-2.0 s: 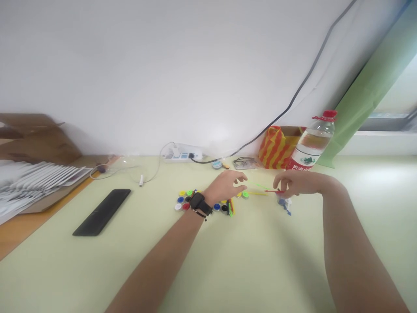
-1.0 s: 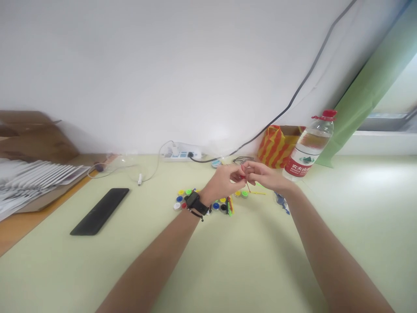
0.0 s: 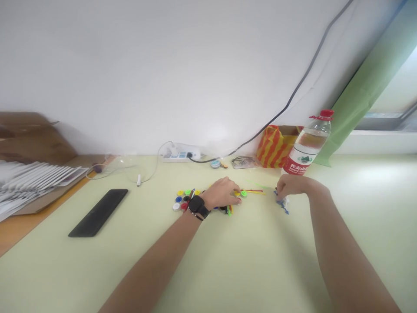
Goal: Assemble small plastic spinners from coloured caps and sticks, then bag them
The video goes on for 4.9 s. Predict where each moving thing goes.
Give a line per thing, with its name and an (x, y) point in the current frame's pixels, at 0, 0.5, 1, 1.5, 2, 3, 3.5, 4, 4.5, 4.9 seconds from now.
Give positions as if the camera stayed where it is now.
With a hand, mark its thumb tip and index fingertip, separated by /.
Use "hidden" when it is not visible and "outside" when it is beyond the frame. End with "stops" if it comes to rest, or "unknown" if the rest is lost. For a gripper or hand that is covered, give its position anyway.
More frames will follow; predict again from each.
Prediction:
blue plastic stick: (282, 205) (273, 192) (249, 184) (252, 191) (258, 194) (258, 206) stops
blue plastic cap: (279, 201) (273, 193) (247, 184) (248, 189) (249, 206) (245, 201) stops
black plastic stick: hidden hidden hidden hidden hidden (281, 199) (275, 188) (252, 176) (253, 182) (257, 189)
black plastic cap: hidden hidden hidden hidden hidden (281, 195) (276, 186) (251, 178) (249, 185) (250, 214)
white plastic stick: hidden (291, 199) (291, 199) (291, 199) (291, 199) (291, 199) (291, 199) (291, 199) (291, 199) (280, 193)
left hand: (242, 203)/(241, 196) (245, 194)/(246, 186) (254, 188)/(261, 181) (253, 193)/(254, 192) (251, 211)/(251, 210) (245, 194)/(247, 189) (242, 187)/(243, 183) (251, 178)/(253, 175) (250, 190)/(254, 187) (250, 218)/(253, 218)
right hand: (281, 201)/(283, 197) (275, 193)/(279, 192) (250, 181)/(252, 184) (253, 191)/(253, 190) (255, 197)/(248, 192) (279, 188)/(283, 191) (274, 186)/(275, 186) (253, 179)/(254, 177) (252, 188)/(253, 188) (261, 192)/(254, 187)

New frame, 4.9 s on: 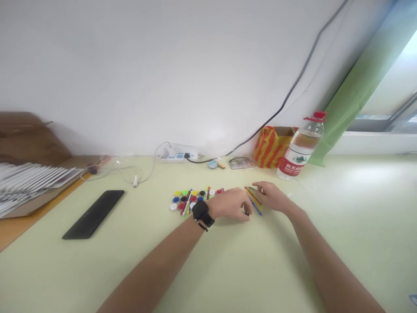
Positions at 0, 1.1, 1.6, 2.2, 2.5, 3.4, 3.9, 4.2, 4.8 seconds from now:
black plastic stick: (254, 189) (259, 197) stops
black plastic cap: (246, 213) (234, 207) stops
white plastic stick: (277, 192) (253, 180) (251, 182) (253, 190) (257, 188) hidden hidden hidden hidden
white plastic cap: hidden (252, 181) (248, 186) (246, 208) (241, 209) stops
left hand: (246, 217)/(250, 217) (254, 187)/(257, 180) (252, 188)/(252, 185) (249, 214)/(251, 210) (245, 215)/(249, 201) (227, 182)/(228, 173) (183, 193)/(188, 184) (183, 195)/(188, 186) (174, 189)/(183, 183)
right hand: (257, 192)/(251, 187) (256, 182)/(252, 179) (252, 187)/(251, 184) (253, 192)/(251, 190) (256, 190)/(255, 188) (242, 198)/(240, 199) (228, 205)/(222, 191) (229, 205)/(223, 190) (246, 189)/(240, 186)

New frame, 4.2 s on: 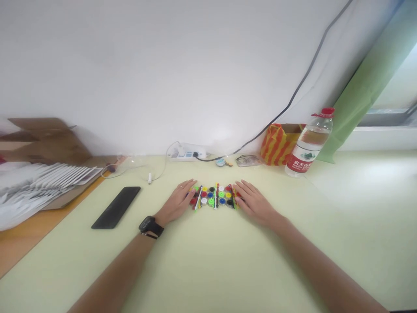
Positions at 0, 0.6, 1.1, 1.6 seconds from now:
left hand: (194, 190)/(198, 182) (186, 184)/(193, 179) (190, 187)/(195, 181) (192, 188)/(196, 183)
right hand: (238, 199)/(232, 186) (253, 185)/(247, 182) (251, 202)/(250, 203) (258, 192)/(259, 196)

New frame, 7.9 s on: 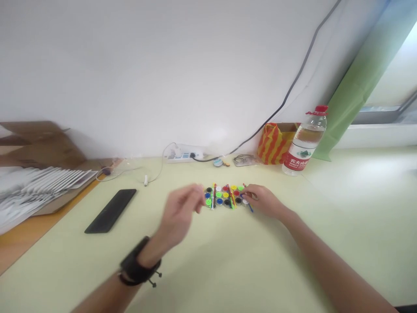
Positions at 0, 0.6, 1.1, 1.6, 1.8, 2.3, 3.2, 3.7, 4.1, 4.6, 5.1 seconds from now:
blue plastic stick: (250, 205) (250, 205) (250, 201) (251, 198) (251, 196) (250, 187) (221, 211) (220, 216) (220, 218) (220, 221) (224, 222)
blue plastic cap: (242, 196) (243, 190) (221, 217) (219, 216) (220, 216) (220, 215) (222, 211) (224, 213) (223, 215) (225, 218) (227, 217)
left hand: (206, 196)/(208, 208) (218, 213)/(218, 215) (225, 223)/(228, 216) (223, 222)/(222, 214) (223, 223)/(222, 215) (225, 223)/(223, 212) (228, 217)/(226, 210) (229, 220)/(230, 211) (228, 220)/(229, 213) (228, 223)/(227, 219) (228, 221)/(228, 217)
right hand: (246, 196)/(242, 197) (247, 190)/(245, 192) (230, 214)/(230, 215) (255, 207)/(258, 207) (259, 207)/(256, 205) (254, 197)/(250, 188) (234, 215)/(234, 209) (232, 218)/(232, 215) (232, 219)/(232, 215) (231, 220)/(230, 216) (234, 212)/(232, 207)

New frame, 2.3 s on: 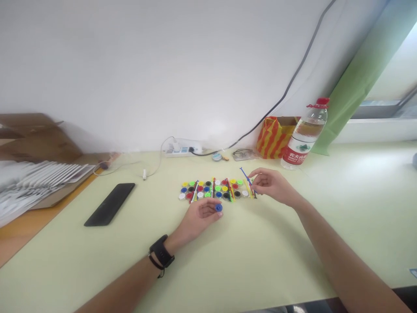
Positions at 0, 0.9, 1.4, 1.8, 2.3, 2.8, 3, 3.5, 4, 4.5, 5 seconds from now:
blue plastic stick: (248, 181) (220, 204) (219, 209) (219, 210) (219, 214) (222, 215) (225, 209) (226, 208) (222, 203) stops
blue plastic cap: (219, 208) (221, 204) (222, 206) (222, 208) (224, 211) (226, 210) (224, 204) (224, 204) (222, 200) stops
left hand: (223, 215)/(222, 205) (227, 210)/(224, 203) (228, 213)/(229, 204) (227, 213)/(228, 206) (227, 215)/(226, 212) (227, 213)/(226, 209) (225, 209)/(223, 201) (224, 209)/(222, 202) (221, 203)/(222, 197) (218, 200)/(220, 195) (217, 200)/(220, 196)
right hand: (252, 190)/(249, 181) (232, 208)/(232, 202) (231, 211)/(230, 207) (231, 211)/(231, 208) (230, 212)/(229, 209) (233, 205)/(231, 200) (237, 201)/(231, 194) (239, 200)/(246, 218) (239, 195)/(242, 202) (255, 186)/(253, 188) (253, 189)/(250, 189)

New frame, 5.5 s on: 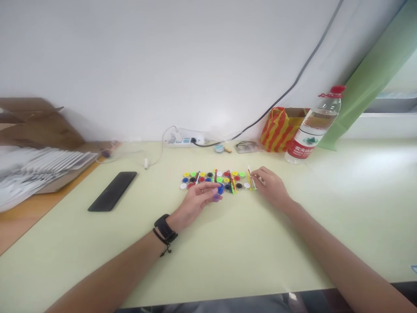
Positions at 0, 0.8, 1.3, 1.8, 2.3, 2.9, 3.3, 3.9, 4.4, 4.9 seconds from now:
blue plastic stick: (219, 193) (221, 193) (226, 195) (223, 195) (229, 200) (264, 170) (273, 176) (275, 179) stops
blue plastic cap: (220, 190) (222, 194) (224, 195) (224, 195) (228, 198) hidden hidden (275, 180) stops
white plastic cap: (247, 185) (247, 185) (247, 185) (247, 185) (247, 185) (247, 185) (247, 185) (246, 185) (226, 197) (222, 201)
left hand: (218, 191)/(220, 186) (220, 194)/(224, 189) (222, 196)/(226, 192) (223, 195)/(226, 191) (226, 200)/(229, 195) (226, 200)/(228, 200) (227, 201)/(230, 201) (226, 200)/(229, 201) (229, 200)/(233, 195) (226, 200)/(229, 197)
right hand: (256, 178)/(252, 179) (240, 196)/(234, 192) (235, 201)/(228, 185) (234, 195)/(241, 203) (230, 201)/(234, 206) (265, 176)/(268, 180) (274, 181)/(280, 187) (251, 187)/(247, 189) (231, 203)/(228, 203) (238, 194)/(228, 187)

